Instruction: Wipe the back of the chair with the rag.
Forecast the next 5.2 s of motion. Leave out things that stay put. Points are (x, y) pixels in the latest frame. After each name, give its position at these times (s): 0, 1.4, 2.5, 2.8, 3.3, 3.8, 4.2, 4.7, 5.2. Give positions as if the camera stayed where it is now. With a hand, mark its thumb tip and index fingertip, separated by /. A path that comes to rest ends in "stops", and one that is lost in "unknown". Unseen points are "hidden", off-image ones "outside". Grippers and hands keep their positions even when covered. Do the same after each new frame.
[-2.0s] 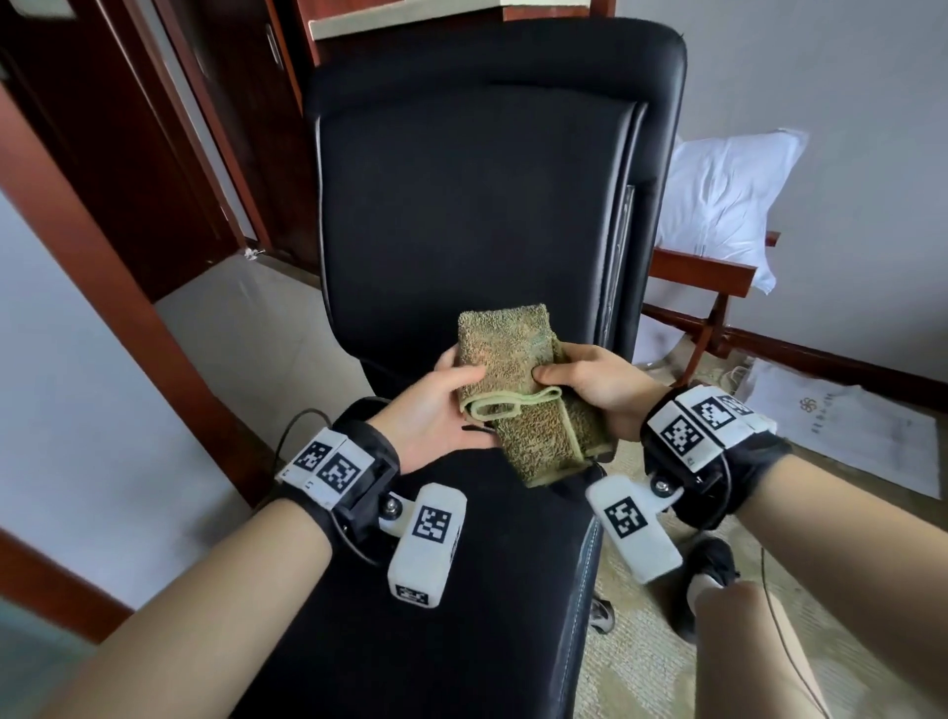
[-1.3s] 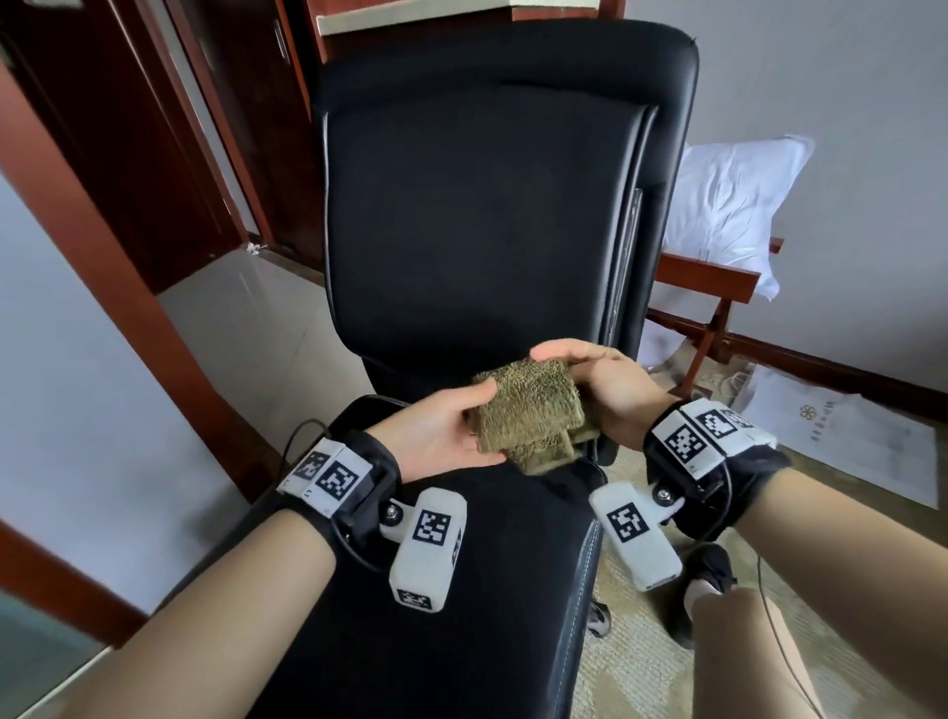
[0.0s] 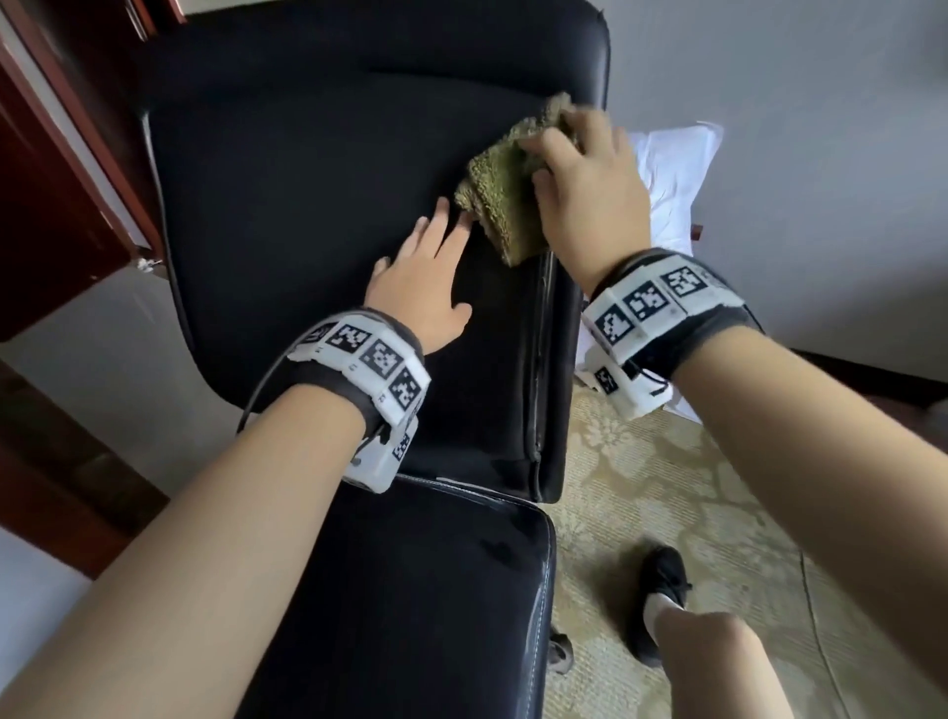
olive green rag: (511, 185) (556, 214) (556, 301) (567, 397) (572, 271) (555, 405) (598, 260) (558, 430) (569, 384)
black leather swivel chair: (388, 460) (395, 459) (406, 451) (410, 452) (420, 450) (414, 451) (420, 454) (418, 456) (416, 463)
left hand: (466, 301)/(464, 214) (452, 320)/(454, 221) (464, 323)/(458, 223) (466, 324)/(455, 224) (493, 325)/(456, 228) stops
right hand: (545, 173)/(529, 140) (511, 244)/(572, 179) (545, 323)/(558, 273) (559, 403)/(565, 362) (543, 281)/(562, 237) (538, 411)/(545, 372) (578, 274)/(602, 230) (536, 435)/(554, 401) (562, 388)/(593, 361)

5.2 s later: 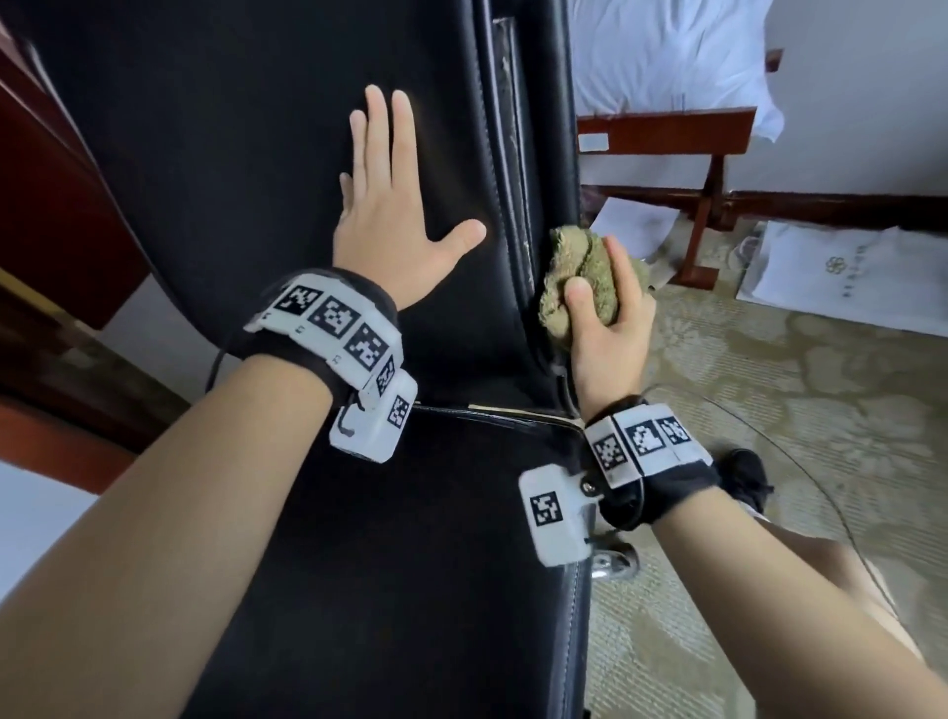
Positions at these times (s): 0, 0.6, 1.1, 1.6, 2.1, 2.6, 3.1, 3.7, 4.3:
olive green rag: (582, 282) (597, 180) (537, 217) (604, 181) (553, 224) (602, 347) (555, 360) (539, 374) (584, 280)
black leather swivel chair: (400, 400) (398, 401) (395, 394) (401, 407) (403, 401) (400, 414) (410, 421) stops
left hand: (476, 220)/(391, 97) (474, 219)/(392, 94) (461, 223)/(398, 101) (456, 223)/(396, 98) (457, 227)/(400, 113) (452, 232)/(402, 128) (442, 283)/(417, 186) (434, 306)/(421, 217) (434, 309)/(421, 218)
right hand: (573, 288)/(611, 246) (585, 195)/(624, 138) (529, 247)/(545, 171) (581, 212)/(601, 141) (532, 213)/(552, 213) (579, 350)/(598, 337) (534, 368)/(564, 347) (516, 365)/(559, 358) (571, 292)/(601, 267)

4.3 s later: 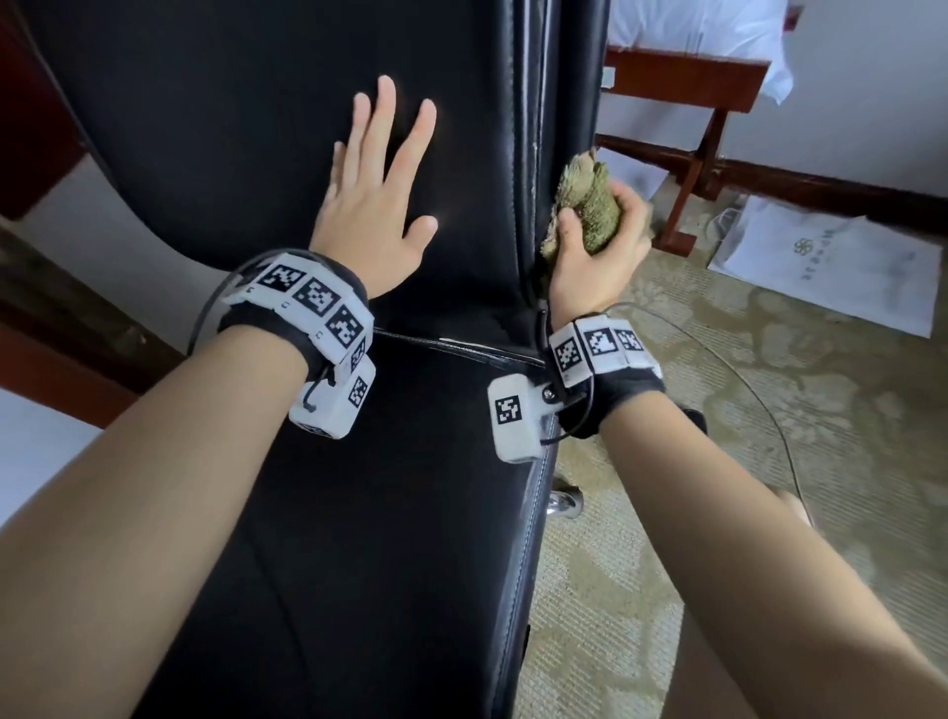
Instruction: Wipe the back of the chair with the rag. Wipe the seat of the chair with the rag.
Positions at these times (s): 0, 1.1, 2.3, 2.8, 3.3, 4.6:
olive green rag: (587, 205) (593, 284) (509, 301) (493, 291) (526, 319) (537, 349)
black leather swivel chair: (385, 338) (392, 354) (352, 347) (353, 346) (350, 346) (344, 349)
left hand: (422, 216)/(418, 102) (428, 467)/(417, 397) (444, 453)/(408, 391) (444, 454)/(408, 392) (447, 445)/(408, 389) (447, 443)/(408, 389)
right hand: (571, 216)/(606, 192) (579, 289)/(612, 273) (500, 293)/(520, 282) (484, 279)/(517, 270) (510, 306)/(536, 297) (511, 336)/(561, 325)

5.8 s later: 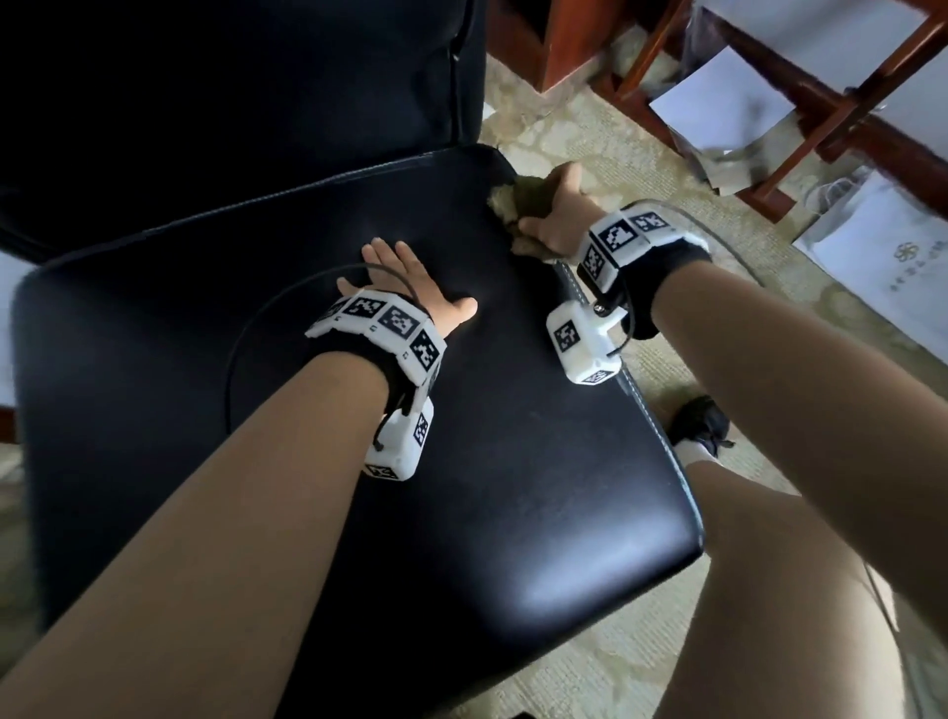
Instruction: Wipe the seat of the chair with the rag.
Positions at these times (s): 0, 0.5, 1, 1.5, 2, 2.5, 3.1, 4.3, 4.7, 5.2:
olive green rag: (526, 209) (591, 300) (599, 327) (589, 282) (654, 240) (659, 258) (599, 225) (576, 228) (522, 204) (514, 200)
black leather swivel chair: (274, 222) (251, 230) (251, 234) (264, 247) (237, 272) (216, 275) (199, 276) (179, 265) (148, 291) (167, 276)
left hand: (471, 305)/(396, 245) (478, 296)/(388, 242) (474, 290)/(385, 241) (544, 348)/(479, 273) (520, 291)/(438, 238) (495, 277)/(413, 223) (492, 292)/(421, 221) (416, 281)/(374, 202) (398, 290)/(350, 206) (401, 288)/(353, 206)
right hand: (518, 225)/(559, 188) (585, 309)/(613, 277) (593, 337)/(626, 305) (585, 295)/(619, 254) (658, 245)/(687, 227) (665, 254)/(685, 247) (603, 229)/(623, 197) (572, 237)/(606, 199) (531, 205)/(548, 170) (512, 202)/(528, 166)

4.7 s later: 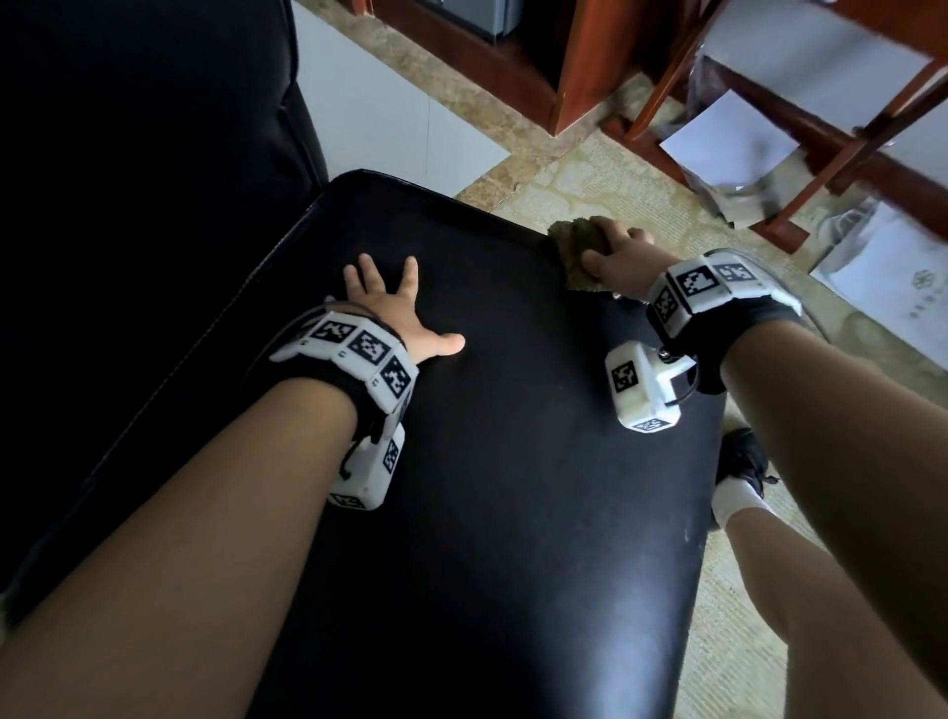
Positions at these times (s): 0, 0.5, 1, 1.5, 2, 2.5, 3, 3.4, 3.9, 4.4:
olive green rag: (579, 249) (568, 245) (543, 236) (549, 242) (480, 215) (393, 179) (410, 184) (379, 171) (480, 203) (520, 217)
black leather swivel chair: (215, 348) (231, 331) (221, 345) (234, 334) (230, 332) (225, 331) (220, 337) (215, 336) (224, 324) (237, 315)
left hand: (461, 339)/(409, 256) (464, 337)/(411, 255) (469, 338)/(413, 257) (473, 339)/(425, 254) (440, 336)/(426, 249) (418, 332)/(394, 237) (422, 332)/(399, 235) (422, 332)/(400, 236) (437, 339)/(423, 239) (365, 333)/(346, 271)
right hand: (591, 251)/(603, 216) (570, 248)/(582, 212) (552, 241)/(552, 201) (559, 246)/(557, 206) (481, 228)/(495, 182) (401, 176)/(399, 143) (426, 178)/(414, 147) (390, 158)/(380, 131) (497, 201)/(478, 170) (536, 228)/(536, 191)

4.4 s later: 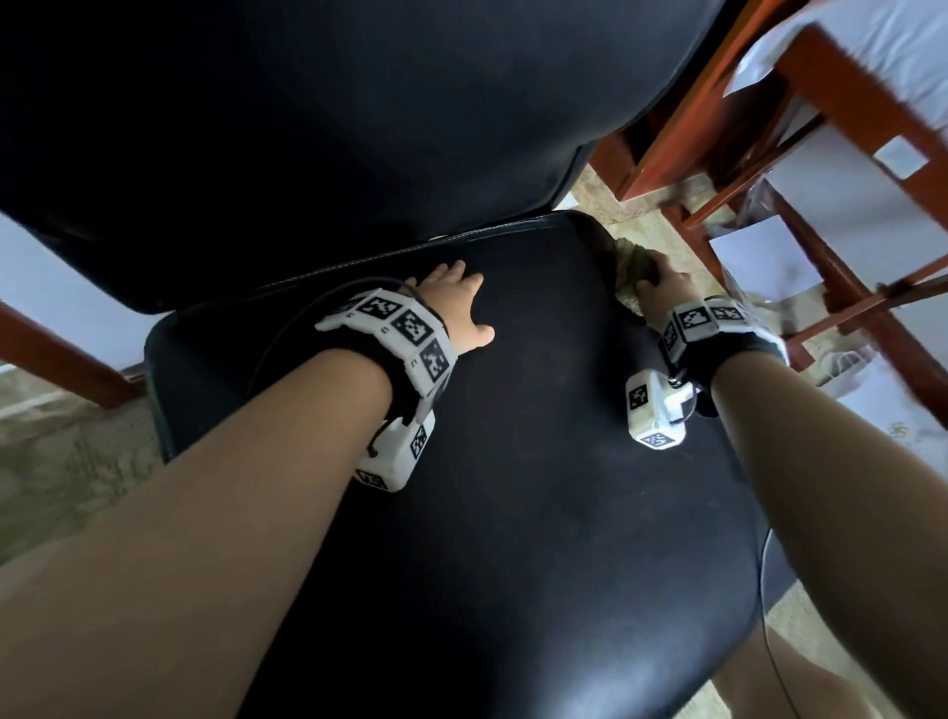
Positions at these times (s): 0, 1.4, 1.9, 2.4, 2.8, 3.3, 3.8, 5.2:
olive green rag: (633, 271) (515, 236) (543, 229) (579, 221) (537, 224) (554, 231) (561, 225) (546, 240)
left hand: (489, 328)/(481, 268) (491, 361)/(474, 282) (493, 360)/(475, 281) (491, 359)/(474, 281) (492, 359)/(477, 281) (490, 361)/(470, 280) (558, 233)/(554, 193) (544, 253)/(561, 227)
right hand: (644, 285)/(649, 253) (524, 243)/(514, 208) (534, 241)/(539, 203) (581, 231)/(587, 209) (544, 229)/(540, 196) (598, 329)/(623, 305) (579, 331)/(611, 293) (577, 334)/(609, 297)

